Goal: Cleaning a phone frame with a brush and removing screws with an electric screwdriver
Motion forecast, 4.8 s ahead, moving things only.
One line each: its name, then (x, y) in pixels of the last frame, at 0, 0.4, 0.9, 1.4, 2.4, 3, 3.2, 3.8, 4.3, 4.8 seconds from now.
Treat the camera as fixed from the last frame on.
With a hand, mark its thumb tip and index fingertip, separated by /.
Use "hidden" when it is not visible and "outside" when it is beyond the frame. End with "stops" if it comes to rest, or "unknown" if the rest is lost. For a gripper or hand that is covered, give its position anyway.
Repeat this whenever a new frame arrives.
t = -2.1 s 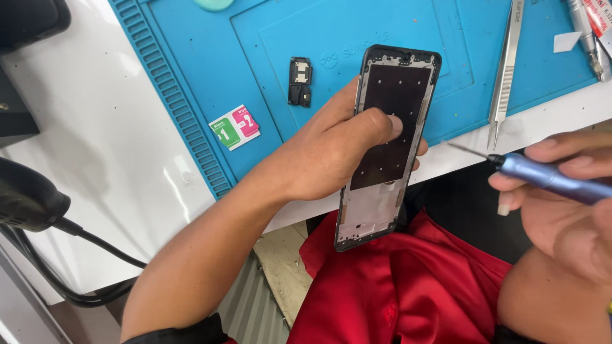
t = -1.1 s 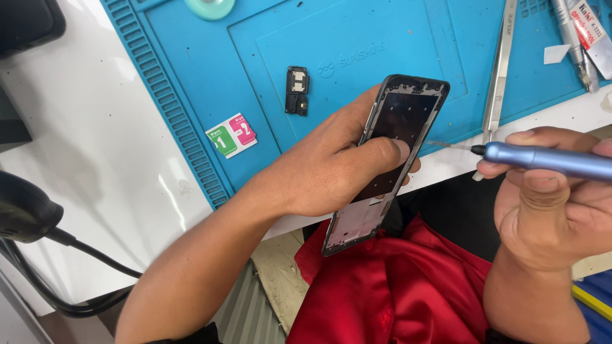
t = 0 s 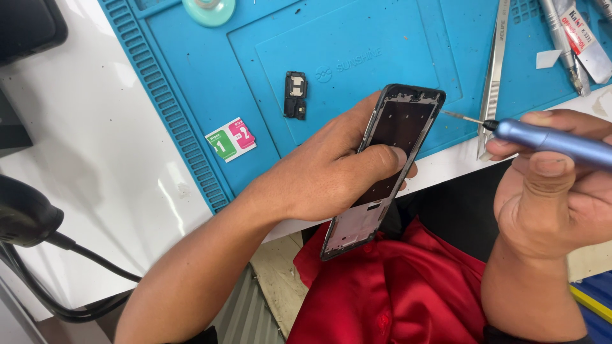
black and silver phone frame: (382, 173) (383, 166) (380, 161) (377, 159) stops
blue electric screwdriver: (560, 143) (548, 168) (540, 188) (539, 191) (527, 215) (520, 227) (521, 226) (523, 226) (538, 225) (548, 222)
left hand: (396, 150)/(408, 140) (390, 144)/(407, 132) (388, 135)/(400, 130) (384, 136)/(400, 135) (384, 131)/(395, 128) (384, 133)/(396, 128) (384, 133)/(397, 128) (382, 132)/(391, 130) (383, 130)/(391, 128) (383, 126)/(395, 120)
right hand: (553, 148)/(548, 133) (526, 173)/(580, 156) (504, 185)/(559, 174) (507, 194)/(561, 180) (492, 207)/(553, 204) (479, 211)/(534, 209) (479, 210)/(536, 208) (481, 210)/(543, 212) (486, 209)/(550, 215) (490, 206)/(555, 209)

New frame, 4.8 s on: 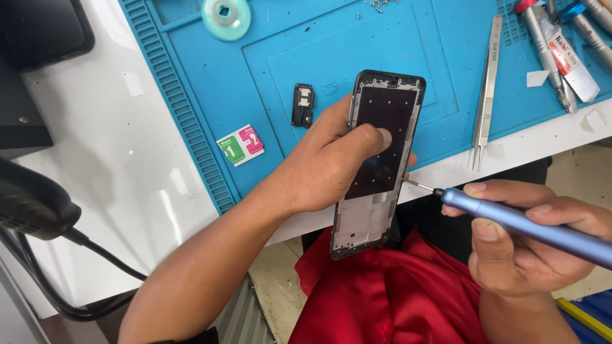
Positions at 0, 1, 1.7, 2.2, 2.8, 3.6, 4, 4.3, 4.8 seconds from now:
blue electric screwdriver: (535, 227) (528, 212) (522, 219) (521, 222) (524, 212) (512, 230) (509, 228) stops
left hand: (384, 136)/(395, 130) (385, 136)/(396, 136) (383, 132)/(394, 127) (381, 129)/(394, 129) (383, 138)/(388, 138) (383, 139)/(389, 138) (382, 141)/(390, 142) stops
right hand: (483, 212)/(542, 215) (497, 207)/(547, 203) (493, 217)/(541, 210) (494, 221)/(538, 216) (496, 209)/(545, 205) (479, 222)/(533, 219) (477, 222)/(529, 220) (480, 221)/(531, 219) (473, 218)/(524, 217)

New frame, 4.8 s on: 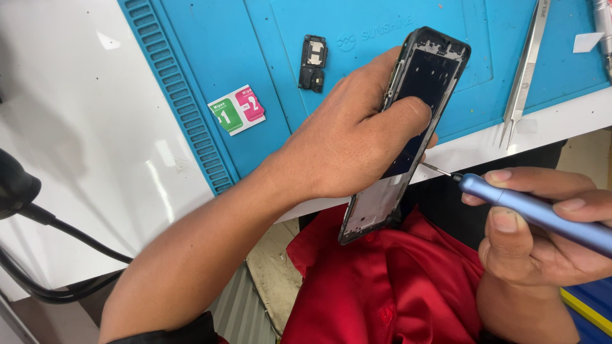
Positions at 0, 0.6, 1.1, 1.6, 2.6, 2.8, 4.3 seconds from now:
blue electric screwdriver: (544, 214) (540, 210) (541, 208) (541, 209) (538, 208) (537, 208) (529, 215)
right hand: (505, 202)/(569, 203) (505, 202)/(566, 200) (508, 199)/(570, 195) (508, 200)/(569, 200) (515, 204)/(573, 201) (513, 204)/(569, 201) (494, 206)/(552, 204)

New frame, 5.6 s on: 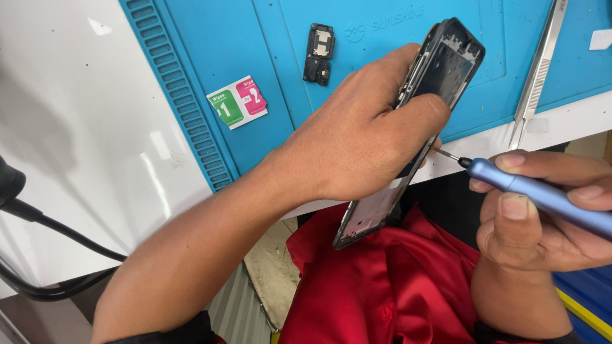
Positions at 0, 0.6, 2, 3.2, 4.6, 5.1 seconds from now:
black and silver phone frame: (408, 136) (408, 134) (403, 124) (397, 97) (444, 77) (441, 82)
blue electric screwdriver: (547, 198) (542, 213) (532, 240) (509, 203) (560, 212) (552, 209)
left hand: (428, 103)/(424, 113) (428, 102)/(427, 114) (419, 81)/(414, 94) (440, 39)/(442, 56) (479, 80)/(469, 112) (477, 86)/(461, 119)
right hand: (521, 194)/(583, 193) (506, 206)/(568, 207) (493, 233)/(551, 236) (445, 233)/(461, 205) (537, 206)/(585, 196) (529, 201)/(579, 197)

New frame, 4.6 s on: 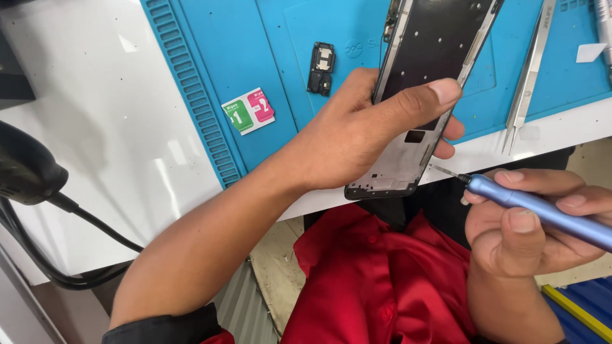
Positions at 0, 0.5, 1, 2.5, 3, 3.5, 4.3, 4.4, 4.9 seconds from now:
black and silver phone frame: (425, 86) (423, 90) (423, 92) (415, 78) (417, 88) (413, 84) (412, 79) (412, 77) (416, 71)
blue electric screwdriver: (548, 212) (540, 209) (538, 204) (548, 219) (535, 210) (531, 211) (534, 218) (536, 218) (544, 225)
left hand: (450, 88)/(451, 116) (450, 93)/(444, 123) (451, 97)/(439, 125) (441, 81)/(440, 106) (447, 93)/(414, 131) (442, 85)/(425, 118) (442, 79)/(433, 113) (442, 77)/(433, 108) (441, 72)/(436, 98)
right hand: (525, 206)/(571, 197) (518, 202)/(566, 198) (513, 197)/(562, 193) (505, 204)/(556, 201) (497, 193)/(552, 195) (488, 196)/(542, 195) (483, 200)/(535, 199) (479, 202)/(531, 199) (474, 209)/(523, 203)

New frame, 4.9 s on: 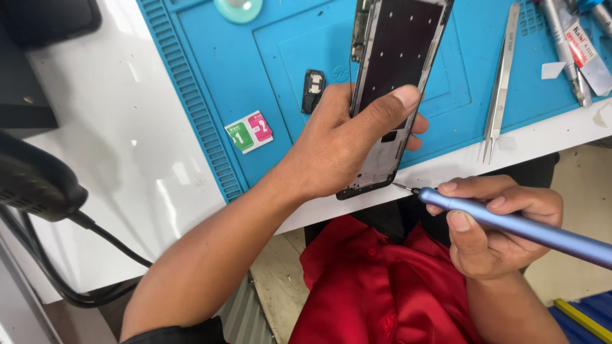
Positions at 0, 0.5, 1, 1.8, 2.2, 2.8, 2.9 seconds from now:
black and silver phone frame: (392, 94) (387, 96) (382, 91) (376, 90) (368, 94) (367, 86) (369, 86)
blue electric screwdriver: (520, 226) (540, 230) (509, 210) (497, 205) (474, 172) stops
left hand: (410, 95)/(412, 116) (407, 91)/(421, 102) (402, 94)/(409, 113) (397, 91)/(406, 108) (379, 105)/(408, 119) (384, 100)/(413, 116) (385, 99)/(414, 118)
right hand: (457, 214)/(500, 207) (455, 209)/(495, 203) (458, 196)/(501, 192) (458, 194)/(497, 187) (483, 183)/(471, 159) (477, 182)/(465, 163) (487, 182)/(473, 161)

